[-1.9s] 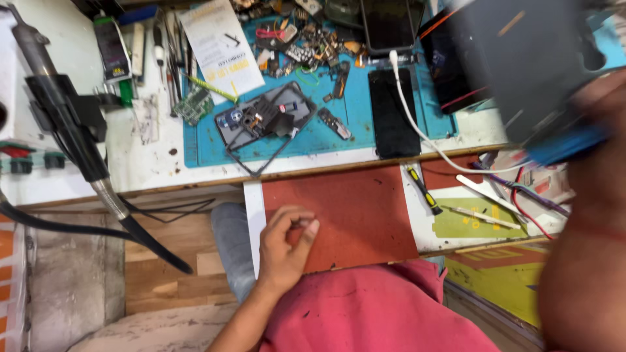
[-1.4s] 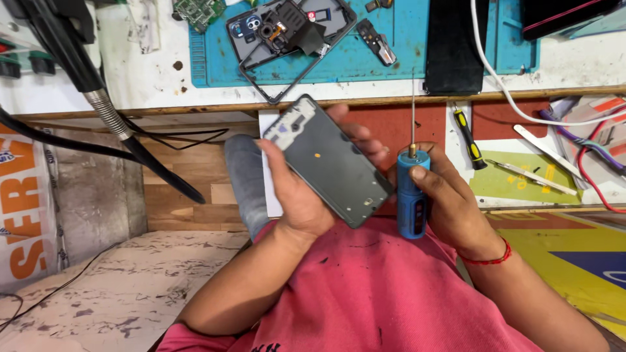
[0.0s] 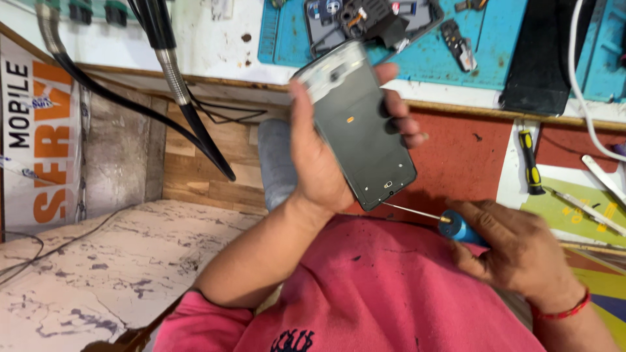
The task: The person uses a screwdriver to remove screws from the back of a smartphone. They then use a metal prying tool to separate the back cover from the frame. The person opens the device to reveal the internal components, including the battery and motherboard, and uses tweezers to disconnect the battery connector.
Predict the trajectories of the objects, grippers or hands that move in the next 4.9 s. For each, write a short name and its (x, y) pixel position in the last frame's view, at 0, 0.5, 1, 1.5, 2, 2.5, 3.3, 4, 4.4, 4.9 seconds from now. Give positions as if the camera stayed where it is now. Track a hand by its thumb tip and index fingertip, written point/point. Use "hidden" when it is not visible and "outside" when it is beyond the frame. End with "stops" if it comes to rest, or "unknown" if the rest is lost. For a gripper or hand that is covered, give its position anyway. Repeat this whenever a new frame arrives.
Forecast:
dark grey smartphone frame: (356, 125) (392, 145) (360, 116) (344, 115) (352, 128) (372, 139) (457, 156) (351, 91) (343, 91) (343, 93)
blue electric rotary tool: (466, 230) (465, 229) (459, 238) (434, 232) (418, 227) (409, 233) (540, 166) (461, 215) (442, 224) (438, 228)
left hand: (285, 85)/(388, 77) (356, 73)/(439, 118) (286, 67)/(396, 73) (246, 116)/(351, 65) (263, 160)/(357, 87) (291, 175)/(380, 91) (351, 124)/(448, 149) (314, 109)/(392, 88) (306, 125)/(385, 94) (310, 133)/(384, 100)
right hand: (456, 236)/(455, 199) (458, 237)/(446, 205) (445, 244)/(441, 206) (419, 235)/(427, 197) (406, 238)/(412, 195) (397, 244)/(405, 198) (542, 168)/(518, 136) (448, 221)/(455, 184) (429, 229)/(439, 193) (425, 236)/(431, 200)

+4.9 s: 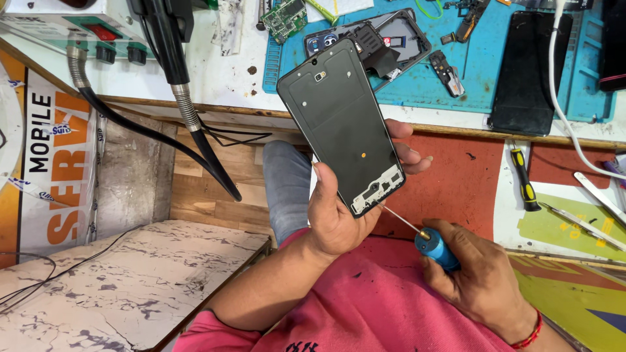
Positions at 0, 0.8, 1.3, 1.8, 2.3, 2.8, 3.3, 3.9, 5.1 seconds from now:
dark grey smartphone frame: (340, 128) (347, 125) (352, 129) (364, 135) (377, 148) (367, 147) (379, 156) (389, 159) (381, 181)
blue electric rotary tool: (438, 250) (447, 249) (424, 260) (429, 258) (426, 256) (423, 261) (418, 262) (418, 261) (485, 248)
left hand: (310, 165)/(379, 133) (309, 164)/(387, 130) (299, 164)/(384, 129) (317, 159)/(398, 126) (339, 175)/(396, 122) (341, 185)/(383, 120) (357, 193)/(399, 121) (376, 206)/(408, 128) (346, 183)/(410, 172)
right hand: (425, 259)/(430, 223) (432, 256)/(439, 221) (412, 271)/(419, 224) (416, 266)/(426, 226) (412, 265)/(424, 223) (408, 272)/(416, 230) (405, 275)/(412, 233) (405, 274)/(412, 230) (471, 263)/(480, 221)

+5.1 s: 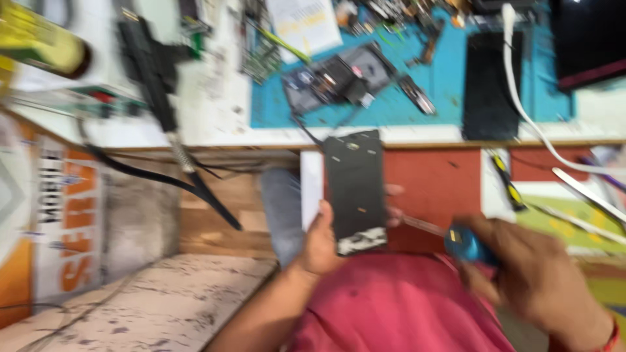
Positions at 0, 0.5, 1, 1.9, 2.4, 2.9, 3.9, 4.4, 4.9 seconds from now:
dark grey smartphone frame: (355, 193) (386, 205) (381, 192) (360, 197) (363, 194) (368, 199) stops
blue electric rotary tool: (471, 246) (548, 236) (547, 215) stops
long metal tweezers: (590, 194) (590, 194) (575, 192) (478, 221) (471, 204) (450, 207) (450, 208) (442, 208) (437, 206)
left hand: (319, 200)/(383, 181) (371, 209)/(380, 191) (386, 225)/(389, 170) (390, 218)/(372, 166) (385, 218)/(376, 165) (395, 214)/(386, 165) (395, 217)/(385, 168) stops
right hand: (462, 262)/(463, 219) (531, 252)/(511, 221) (571, 197)/(584, 193) (450, 207)/(457, 207) (444, 198)/(432, 182) (418, 187)/(427, 187) (418, 185)/(430, 187) (416, 188)/(425, 190) (408, 183)/(416, 183)

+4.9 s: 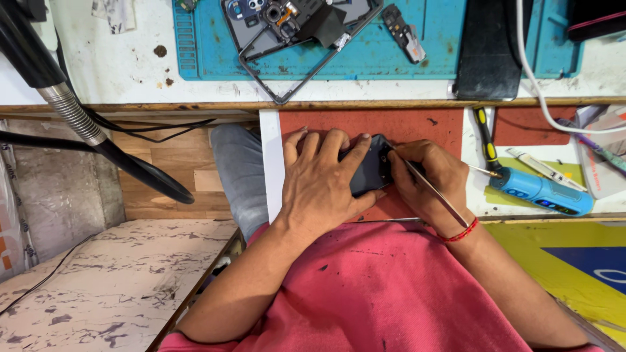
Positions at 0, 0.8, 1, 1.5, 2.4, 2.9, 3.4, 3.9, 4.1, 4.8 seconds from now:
right hand: (391, 154)/(402, 154) (399, 152)/(410, 155) (398, 153)/(410, 156) (396, 154)/(408, 157) (394, 156)/(405, 160) (395, 157)/(407, 162) (396, 160)/(409, 165) (390, 160)/(399, 160) stops

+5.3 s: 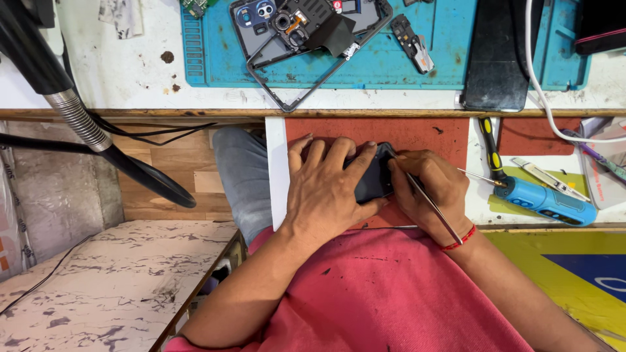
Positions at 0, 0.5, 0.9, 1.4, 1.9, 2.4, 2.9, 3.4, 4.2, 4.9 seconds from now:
dark grey smartphone frame: (349, 180) (349, 180) (349, 180) (356, 195) (353, 195) (356, 203) (356, 205) (362, 202) (349, 165) (344, 160)
long metal tweezers: (426, 198) (431, 204) (438, 206) (439, 200) (445, 197) (454, 225) (468, 219) (424, 213) (469, 243) (449, 241)
left hand: (380, 207)/(374, 146) (379, 205)/(373, 146) (378, 206)/(373, 146) (387, 221)/(382, 166) (380, 213)/(386, 168) (386, 227)/(390, 175) (383, 225)/(391, 174) (387, 226)/(387, 172) (333, 212)/(375, 180) (380, 218)/(376, 184)
right hand: (391, 164)/(402, 165) (399, 164)/(409, 169) (406, 163)/(416, 167) (407, 158)/(411, 155) (400, 175)/(401, 166) (437, 169)/(433, 174) (418, 178)/(415, 170) (412, 171)/(420, 174) (422, 214)/(427, 202) (415, 211)/(421, 202)

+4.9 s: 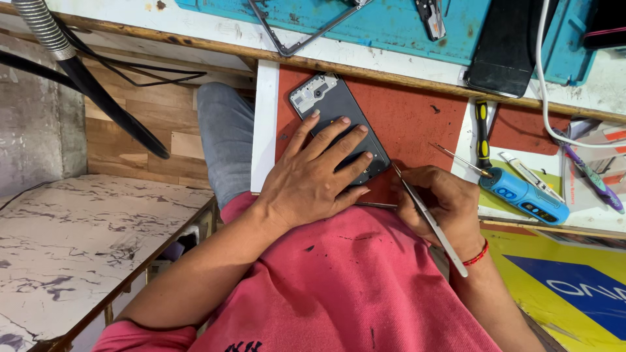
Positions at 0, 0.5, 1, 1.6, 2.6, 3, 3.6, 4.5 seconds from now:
dark grey smartphone frame: (338, 130) (339, 130) (339, 129) (338, 128) (335, 135) (335, 136) (355, 155) (348, 152)
long metal tweezers: (430, 221) (430, 216) (429, 213) (411, 182) (384, 143) (370, 180) (374, 163) (365, 166)
left hand: (365, 192)/(367, 157) (366, 192)/(367, 158) (366, 191)/(367, 157) (365, 193)/(362, 157) (360, 194)/(356, 164) (311, 129)/(289, 88) (314, 177)/(298, 150) (310, 177)/(298, 151)
right hand: (401, 190)/(408, 181) (399, 184)/(413, 187) (398, 180)/(412, 183) (382, 145)/(389, 144) (354, 114)/(359, 108) (338, 183)/(361, 134) (333, 150)/(333, 134) (328, 140)/(335, 140)

